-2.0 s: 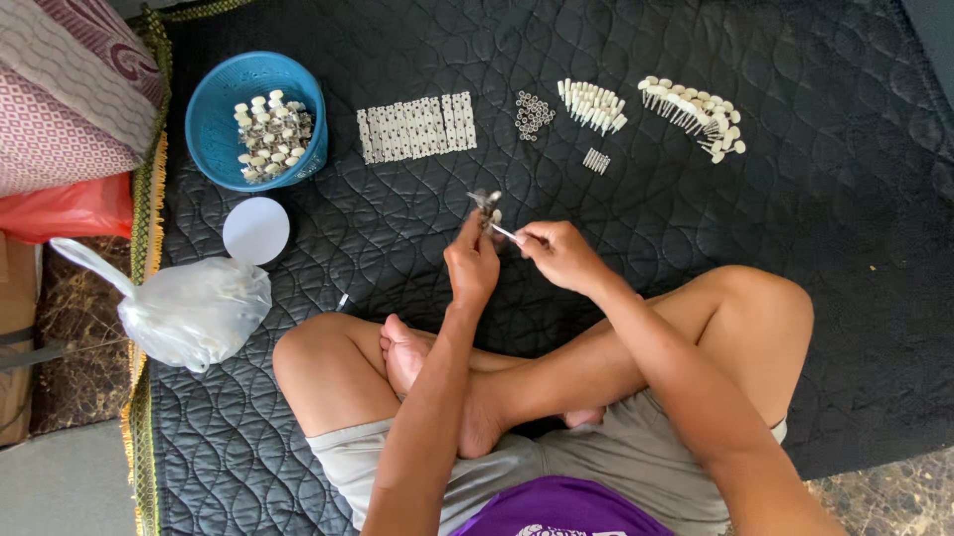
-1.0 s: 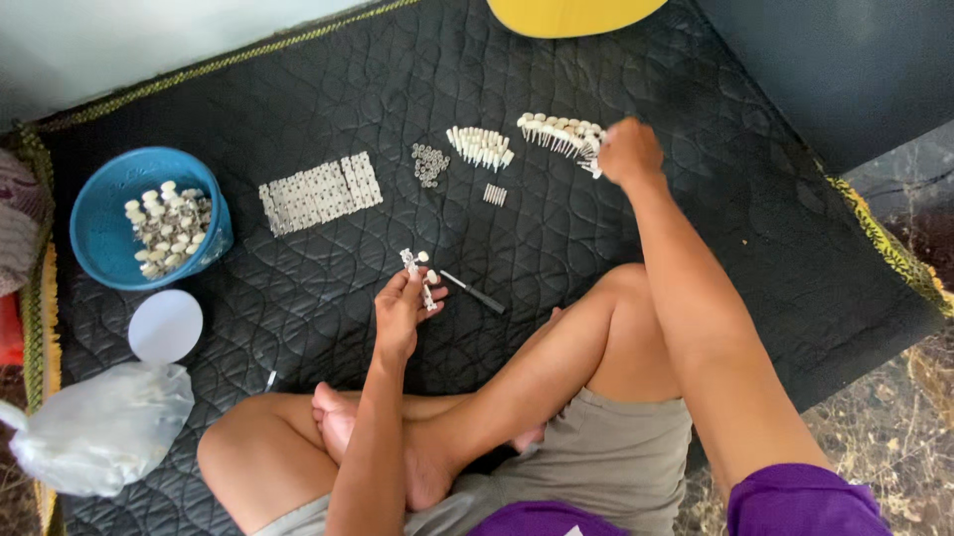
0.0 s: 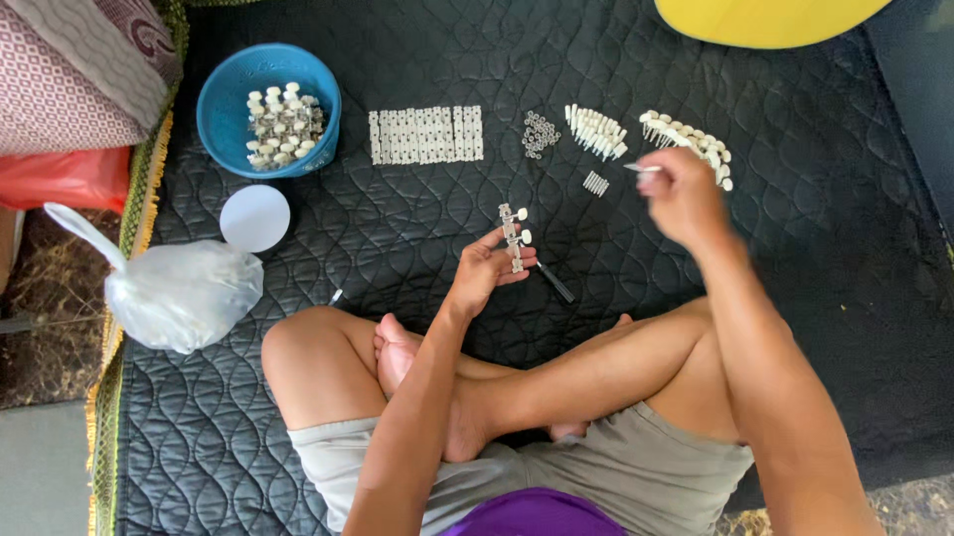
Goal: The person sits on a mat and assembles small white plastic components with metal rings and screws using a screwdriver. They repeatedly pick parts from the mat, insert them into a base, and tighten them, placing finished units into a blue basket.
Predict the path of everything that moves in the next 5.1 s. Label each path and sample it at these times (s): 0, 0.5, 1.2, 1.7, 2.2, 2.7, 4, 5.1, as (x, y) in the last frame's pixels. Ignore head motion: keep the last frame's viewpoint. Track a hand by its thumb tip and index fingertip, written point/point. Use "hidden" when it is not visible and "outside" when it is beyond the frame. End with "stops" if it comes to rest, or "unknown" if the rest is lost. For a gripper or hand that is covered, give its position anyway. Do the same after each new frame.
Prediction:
guitar tuner plate with white knobs: (511, 238) (514, 242) (514, 244) (509, 239) (510, 242) (507, 240) (512, 262) (511, 254)
tuning peg with white knob: (645, 168) (532, 264) (529, 271) (527, 262) (526, 268) (530, 254) (500, 241) (492, 236)
small metal post: hidden hidden hidden hidden hidden hidden (605, 196) (519, 225)
left hand: (514, 249)/(518, 225) (512, 254)/(522, 231) (518, 257)/(522, 234) (516, 253)/(515, 227) (520, 258)/(519, 232) (519, 250)/(514, 228) (520, 260)/(521, 248) (517, 245)/(517, 240)
right hand: (650, 175)/(638, 167) (536, 262)/(525, 258) (532, 267)/(519, 265) (526, 272)/(521, 253) (526, 266)/(521, 263) (519, 275)/(525, 261) (601, 197)/(612, 180) (526, 228)/(520, 219)

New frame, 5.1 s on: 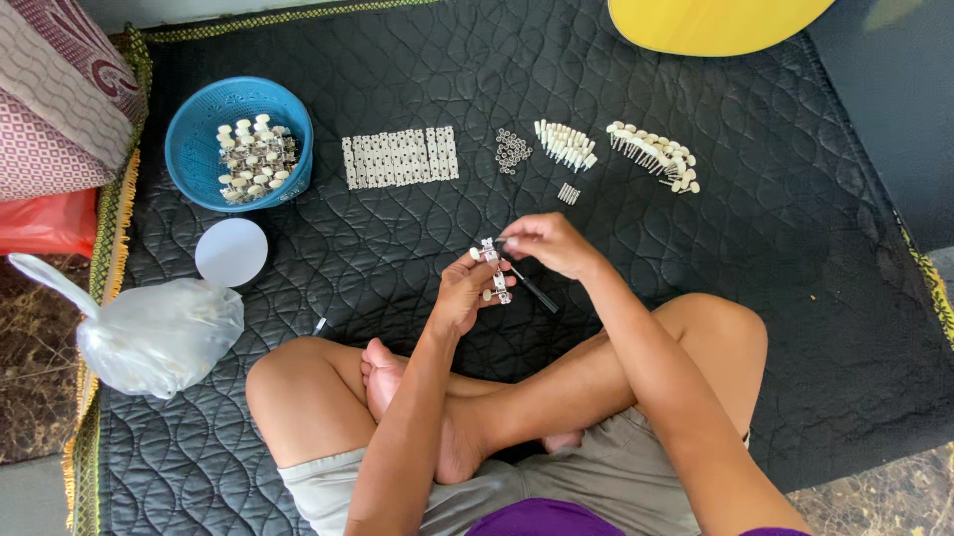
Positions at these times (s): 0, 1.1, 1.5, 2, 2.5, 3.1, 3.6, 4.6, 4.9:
guitar tuner plate with white knobs: (495, 270) (496, 273) (492, 264) (495, 264) (483, 247) (476, 253) stops
tuning peg with white knob: (475, 253) (475, 256) (472, 249) (477, 244) (465, 234) (459, 246) stops
small metal gear ring: hidden hidden hidden (514, 171) (510, 182) (473, 237) stops
left hand: (500, 260)/(499, 255) (502, 261)/(502, 259) (494, 254)/(498, 252) (494, 251)/(500, 248) (485, 241)/(497, 249) (475, 249)/(471, 244) (475, 246)/(472, 242) (482, 250)/(488, 252) (485, 241)/(489, 247)
right hand: (508, 243)/(501, 234) (496, 262)/(489, 254) (504, 222)/(495, 214) (517, 174)/(519, 171) (509, 183)/(507, 178) (477, 238)/(474, 232) stops

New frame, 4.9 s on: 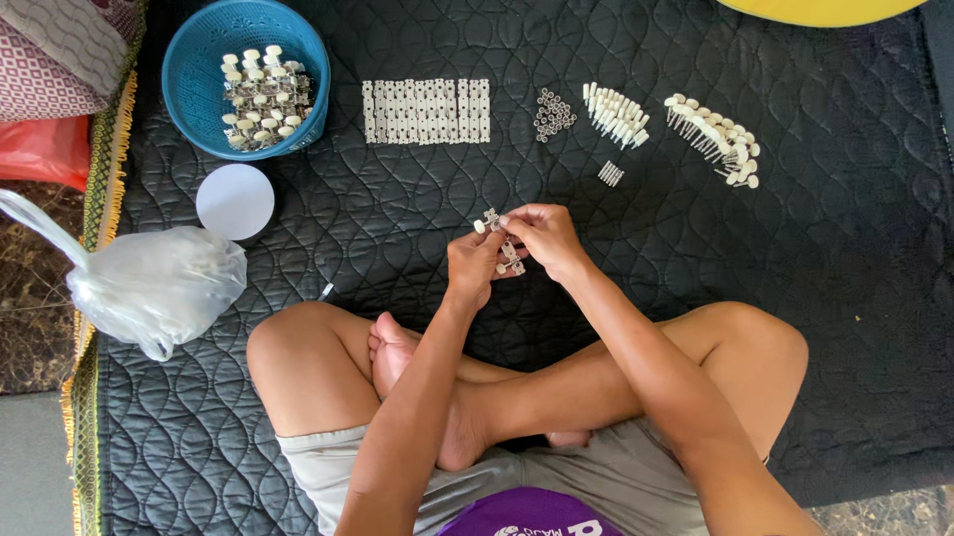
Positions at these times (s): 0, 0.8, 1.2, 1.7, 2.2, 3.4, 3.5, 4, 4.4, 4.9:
black-handled screwdriver: hidden (548, 206) (541, 221) (539, 223) (539, 224) (534, 233) (534, 231) (538, 231) (527, 235) (538, 231)
left hand: (509, 225)/(512, 231) (500, 229)/(503, 227) (503, 231)/(507, 230) (504, 230)/(507, 229) (505, 230)/(508, 229) (497, 234)/(484, 222) (498, 235)/(485, 222) (497, 235)/(484, 223) (499, 239)/(499, 231) (498, 238)/(487, 225)
right hand: (501, 221)/(499, 218) (555, 218)/(541, 201) (553, 230)/(537, 216) (547, 232)/(534, 220) (546, 232)/(535, 221) (540, 242)/(545, 239) (542, 235)/(544, 238) (545, 238)/(547, 232) (531, 235)/(533, 246) (539, 240)/(559, 237)

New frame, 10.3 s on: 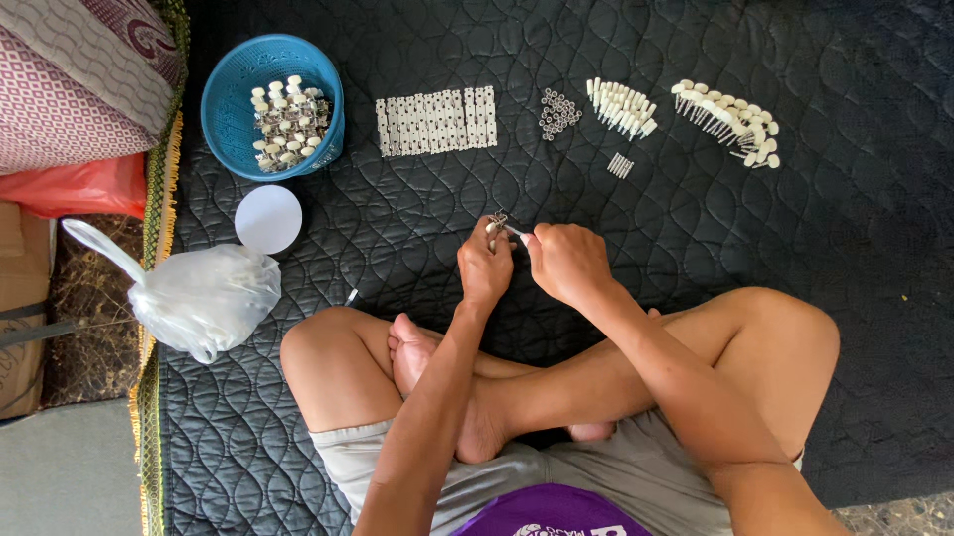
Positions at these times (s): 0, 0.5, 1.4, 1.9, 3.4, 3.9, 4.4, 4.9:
black-handled screwdriver: (528, 238) (554, 230) (546, 258) stops
guitar tuner plate with white knobs: (496, 234) (492, 236) (441, 244) (270, 126) (285, 127) stops
tuning peg with white knob: (492, 226) (470, 219) hidden hidden hidden hidden hidden hidden
metal tuner base plate: (490, 116) (490, 116) (490, 116) (490, 116) (490, 116) (489, 139) (483, 198) (543, 288)
left hand: (500, 232)/(493, 214) (484, 227)/(491, 217) (413, 219)/(428, 214) (437, 213)/(447, 212) (440, 220)/(447, 221) (442, 222)/(450, 221) (457, 217)/(448, 195) (540, 292)/(556, 300)
right hand: (528, 242)/(544, 253) (562, 241)/(571, 238) (466, 229)/(454, 209) (286, 109)/(284, 102) (495, 91)/(491, 78) (488, 123)/(487, 113) (491, 181)/(482, 167) (660, 178)/(652, 168)

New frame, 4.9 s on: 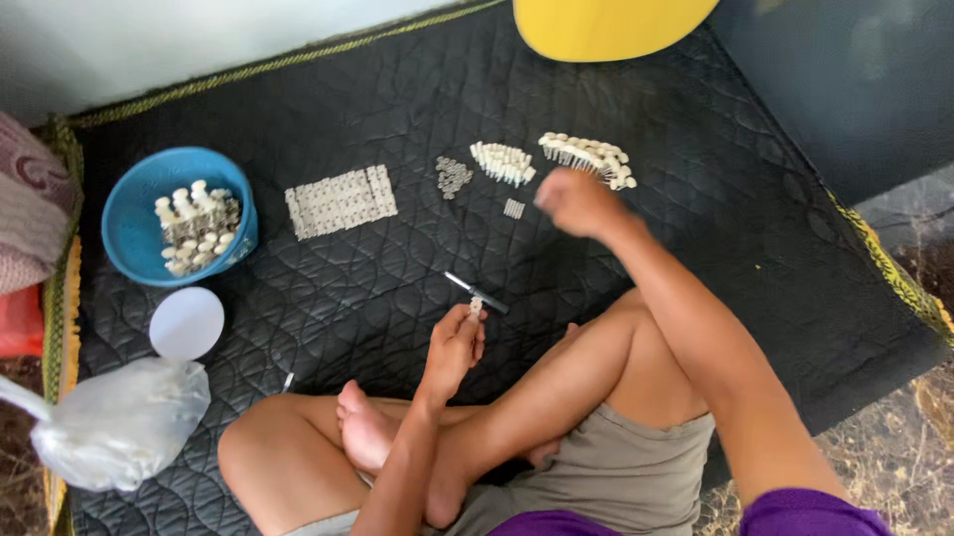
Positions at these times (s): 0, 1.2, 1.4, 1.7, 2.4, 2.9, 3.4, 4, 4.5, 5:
metal tuner base plate: (474, 313) (457, 302) (458, 306) (456, 307) (456, 303) (454, 308) (450, 316) (449, 313) (445, 310) (442, 305)
tuning peg with white knob: hidden (624, 205) (572, 186) (472, 299) (468, 302) (466, 309) (459, 315) (459, 315) (457, 313) (456, 303)
left hand: (473, 316)/(488, 321) (456, 305)/(465, 301) (458, 308)/(465, 299) (455, 308)/(468, 309) (455, 302)/(466, 305) (448, 311)/(466, 319) (441, 310)/(456, 327) (440, 310)/(454, 326) stops
right hand: (547, 201)/(539, 195) (635, 207)/(629, 201) (579, 191)/(568, 177) (472, 298)/(462, 291) (471, 303)/(463, 302) (467, 308)/(457, 310) (461, 317)/(452, 318) (465, 318)/(463, 312) (464, 321)/(465, 312) (486, 258)/(487, 252)

